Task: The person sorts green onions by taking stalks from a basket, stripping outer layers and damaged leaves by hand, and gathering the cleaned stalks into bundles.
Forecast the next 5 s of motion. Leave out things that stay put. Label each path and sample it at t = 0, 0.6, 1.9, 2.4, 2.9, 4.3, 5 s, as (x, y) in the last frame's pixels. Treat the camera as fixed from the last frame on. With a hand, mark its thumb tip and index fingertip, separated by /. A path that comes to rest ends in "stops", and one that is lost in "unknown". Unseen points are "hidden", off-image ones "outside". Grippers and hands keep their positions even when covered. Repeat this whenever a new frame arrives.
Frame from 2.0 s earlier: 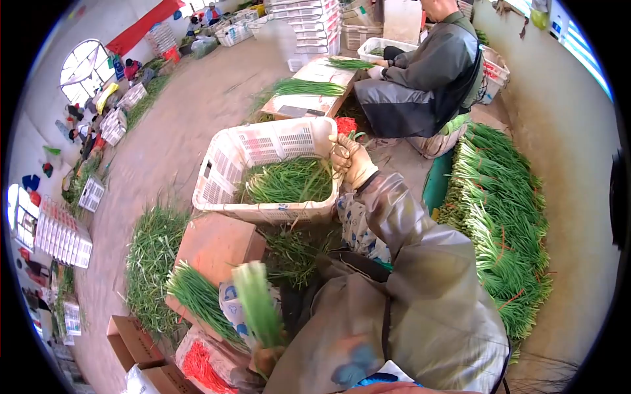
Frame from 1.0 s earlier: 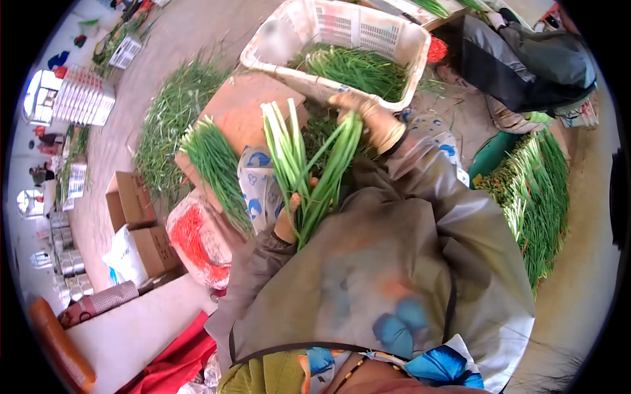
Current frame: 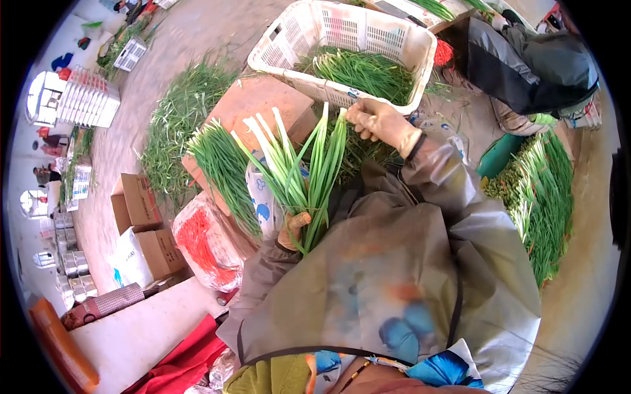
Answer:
bunch of green onions: (301, 175) (303, 177) (307, 168) (305, 171) (275, 173) (314, 169) (324, 158)
left hand: (309, 217)/(312, 187) (310, 218)/(312, 190) (306, 207)/(309, 180) (285, 180)/(286, 165) (277, 186)/(281, 163) (306, 182)/(295, 168) (305, 178)/(315, 178)
right hand: (353, 119)/(353, 120) (362, 101)/(364, 96) (313, 119)/(312, 116) (338, 103)/(336, 104) (340, 76)/(333, 61) (307, 133)/(301, 122) (308, 124)/(303, 114)

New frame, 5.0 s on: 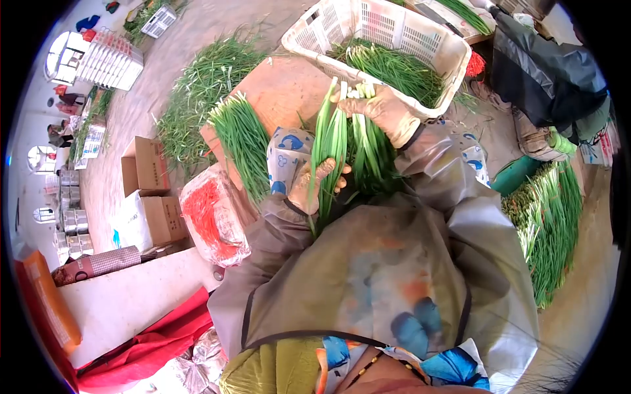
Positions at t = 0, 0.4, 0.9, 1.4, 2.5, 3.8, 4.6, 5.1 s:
bunch of green onions: (353, 143) (376, 136) (390, 131) (437, 68) (345, 161) (247, 140) (242, 132) (242, 132)
left hand: (330, 160)/(339, 162) (316, 162)/(313, 152) (321, 157)/(331, 144) (301, 146)/(300, 123) (348, 116)/(352, 102) (194, 129)/(200, 109) (226, 124)/(217, 131) (244, 131)/(217, 133)
right hand: (343, 106)/(338, 96) (389, 75)/(389, 66) (396, 84)/(391, 78) (438, 5)/(425, 2) (320, 65)/(315, 49) (250, 150)/(250, 156) (232, 136)/(243, 114) (240, 123)/(252, 121)

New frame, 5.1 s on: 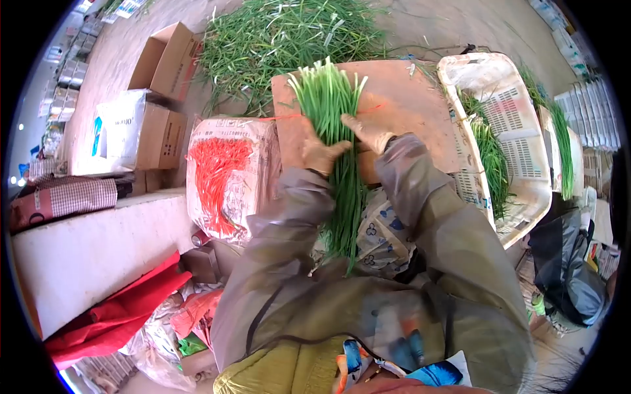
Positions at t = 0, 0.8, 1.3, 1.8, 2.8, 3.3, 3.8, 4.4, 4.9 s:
bunch of green onions: hidden hidden hidden (502, 162) (485, 162) (501, 173) (516, 195) (531, 274) (468, 292)
left hand: (349, 144)/(307, 113) (356, 152)/(310, 123) (354, 151)/(310, 123) (351, 149)/(315, 121) (354, 150)/(324, 117) (507, 192)/(507, 159) (539, 204)/(544, 179) (533, 304)/(548, 268) (467, 317)/(478, 294)
right hand: (342, 121)/(350, 120) (319, 78)/(320, 75) (467, 68)/(459, 72) (508, 190)/(505, 189) (487, 159)/(487, 155) (498, 181)/(500, 168) (528, 186)/(529, 178) (573, 263)/(574, 241) (500, 295)/(508, 276)

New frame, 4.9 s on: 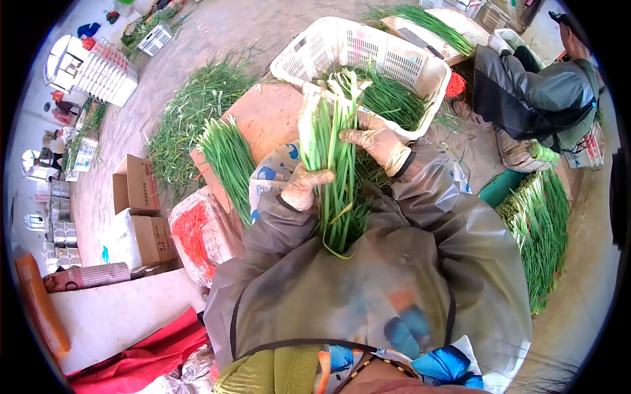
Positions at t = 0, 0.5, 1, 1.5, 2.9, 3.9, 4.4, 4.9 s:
bunch of green onions: (333, 163) (325, 180) (317, 172) (321, 173) (325, 169) (307, 177) (298, 179) (316, 175)
left hand: (333, 175)/(338, 155) (321, 186)/(326, 164) (324, 192)/(330, 173) (329, 186)/(336, 170) (314, 169)/(333, 148) (305, 174)/(305, 162) (288, 168)/(294, 146) (300, 170)/(317, 156)
right hand: (342, 134)/(335, 118) (379, 87)/(369, 95) (349, 112)/(342, 118) (345, 117)/(337, 120) (326, 128)/(326, 117) (363, 109)/(366, 102) (358, 98)/(353, 90) (311, 138)/(312, 127)

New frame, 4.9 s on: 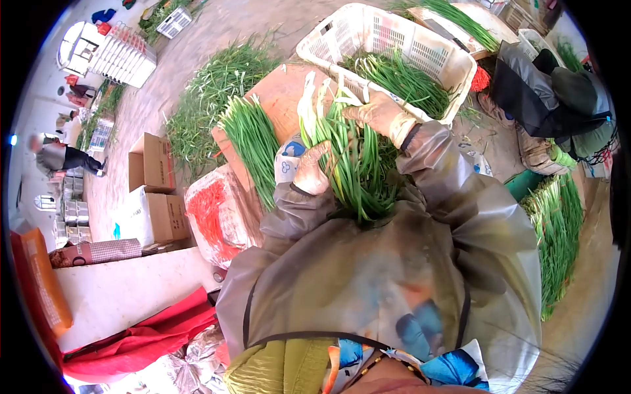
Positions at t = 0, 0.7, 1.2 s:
left hand: (331, 144)/(348, 132) (326, 141)/(333, 136) (325, 134)/(329, 125)
right hand: (343, 114)/(344, 104) (381, 91)/(390, 81) (343, 131)/(348, 116)

